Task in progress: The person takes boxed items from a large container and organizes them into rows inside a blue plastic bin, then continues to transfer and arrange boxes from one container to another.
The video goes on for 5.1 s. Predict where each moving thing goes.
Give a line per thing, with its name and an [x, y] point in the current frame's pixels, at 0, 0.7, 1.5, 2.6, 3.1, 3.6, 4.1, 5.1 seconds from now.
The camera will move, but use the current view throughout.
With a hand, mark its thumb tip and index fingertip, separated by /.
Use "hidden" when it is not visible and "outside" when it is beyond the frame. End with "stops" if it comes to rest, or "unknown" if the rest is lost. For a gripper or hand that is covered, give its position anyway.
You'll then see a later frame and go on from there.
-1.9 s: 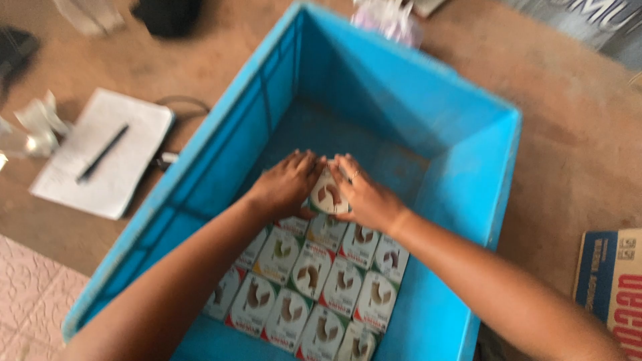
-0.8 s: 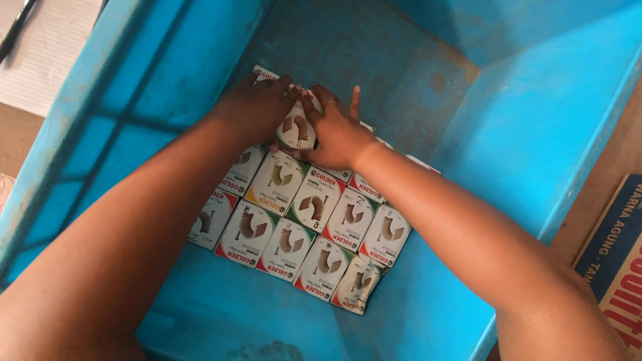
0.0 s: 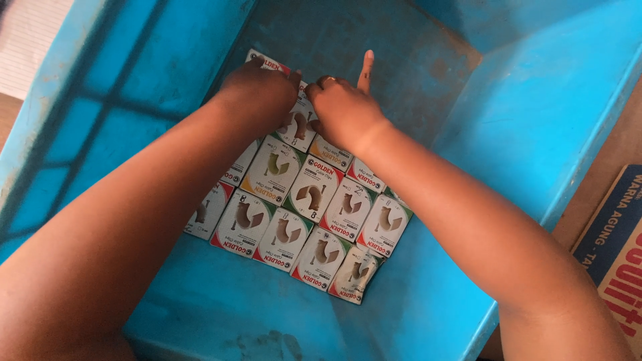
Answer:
small white cable clip box with red corner: [299, 122] [299, 206] stops
left hand: [287, 125]/[298, 73] [304, 204]/[306, 151] [349, 278]/[364, 217] outside outside outside outside outside
right hand: [309, 122]/[310, 93] [311, 205]/[311, 151] [383, 320]/[387, 239] outside outside outside outside outside

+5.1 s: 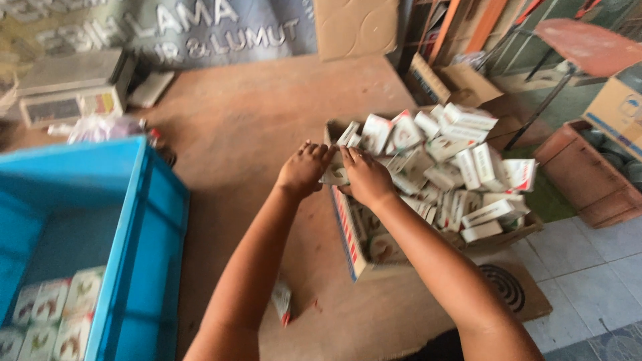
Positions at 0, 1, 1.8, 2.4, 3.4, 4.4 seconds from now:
small white cable clip box with yellow corner: [336, 170] [249, 305] [235, 327] [227, 324] [227, 327] [224, 333]
grey work glove with red cuff: [282, 299] [282, 299] [282, 299] [264, 280] [266, 291] [257, 294]
left hand: [317, 190]/[334, 146] [246, 323]/[251, 281] [238, 348]/[234, 313] [231, 344]/[230, 309] [238, 345]/[233, 308] [247, 339]/[238, 304]
right hand: [343, 191]/[344, 149] [275, 313]/[262, 275] [272, 311]/[256, 294] [268, 280]/[263, 276] [241, 333]/[242, 301] [234, 335]/[233, 310]

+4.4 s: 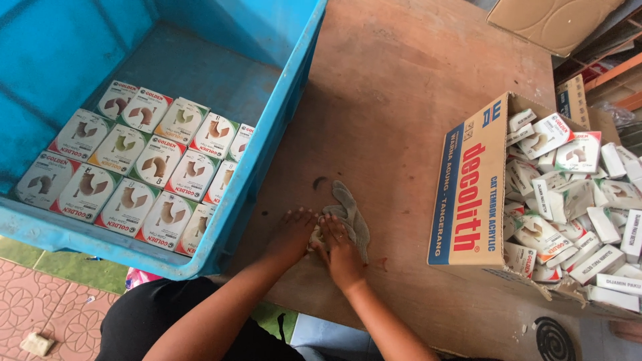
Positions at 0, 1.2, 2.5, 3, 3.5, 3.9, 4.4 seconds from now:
small white cable clip box with yellow corner: [317, 238] [323, 234] [319, 236] [316, 236] [315, 233] [312, 235] [303, 238]
left hand: [309, 250]/[316, 215] [306, 256]/[316, 214] [297, 251]/[309, 219] [300, 257]/[309, 216] [299, 254]/[308, 218] [298, 251]/[302, 214] [300, 250]/[299, 207]
right hand: [314, 242]/[320, 220] [315, 266]/[321, 244] [309, 271]/[315, 247] [303, 276]/[307, 251] [300, 261]/[305, 243] [296, 269]/[300, 249] [296, 244]/[303, 222]

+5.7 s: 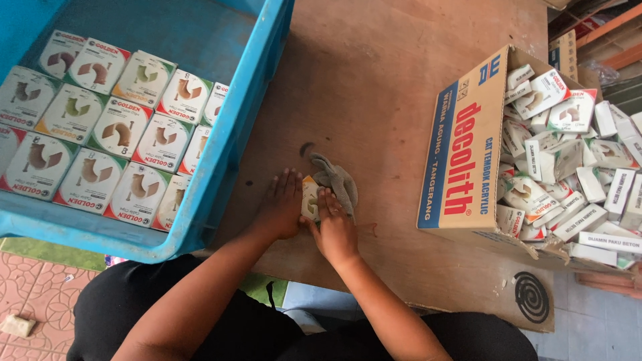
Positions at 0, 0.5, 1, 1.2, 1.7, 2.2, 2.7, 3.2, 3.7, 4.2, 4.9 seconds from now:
left hand: [303, 221]/[300, 177] [312, 231]/[305, 174] [307, 234]/[316, 174] [306, 232]/[311, 174] [308, 228]/[304, 188] [307, 228]/[298, 179] [305, 224]/[296, 168] [307, 229]/[297, 177] [309, 237]/[301, 178] [304, 233]/[302, 180] [301, 231]/[301, 180]
right hand: [299, 217]/[320, 191] [312, 211]/[313, 191] [315, 220]/[310, 208] [312, 204]/[309, 191] [310, 197]/[309, 183] [308, 196]/[307, 181] [299, 199]/[295, 184] [306, 201]/[304, 184] [312, 203]/[312, 184] [315, 212]/[311, 195] [309, 207]/[306, 192]

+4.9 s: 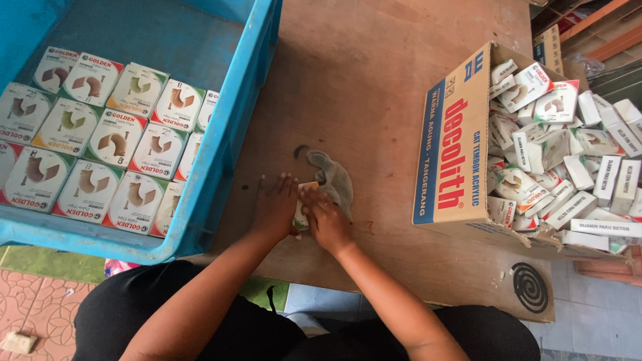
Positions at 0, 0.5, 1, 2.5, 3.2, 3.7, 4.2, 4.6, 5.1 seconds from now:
right hand: [304, 208]/[300, 193] [301, 202]/[300, 186] [299, 212]/[295, 195] [308, 207]/[304, 192] [301, 203]/[296, 189] [300, 233]/[293, 224] [309, 239]/[299, 226] [314, 237]/[307, 234] [315, 228]/[310, 220]

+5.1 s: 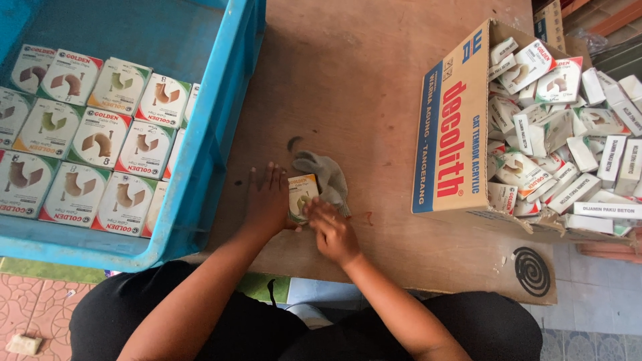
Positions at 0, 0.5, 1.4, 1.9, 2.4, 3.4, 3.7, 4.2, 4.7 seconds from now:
left hand: [301, 230]/[284, 175] [299, 230]/[286, 174] [292, 224]/[284, 172] [296, 224]/[284, 172] [297, 225]/[285, 174] [294, 220]/[283, 174] [301, 228]/[284, 175] [299, 215]/[284, 175] [297, 226]/[284, 173]
right hand: [311, 222]/[306, 214] [304, 196]/[301, 180] [296, 194]/[290, 178] [307, 223]/[296, 209] [309, 212]/[303, 198] [289, 212]/[286, 201] [312, 213]/[307, 196] [293, 219]/[288, 207] [303, 225]/[295, 213]

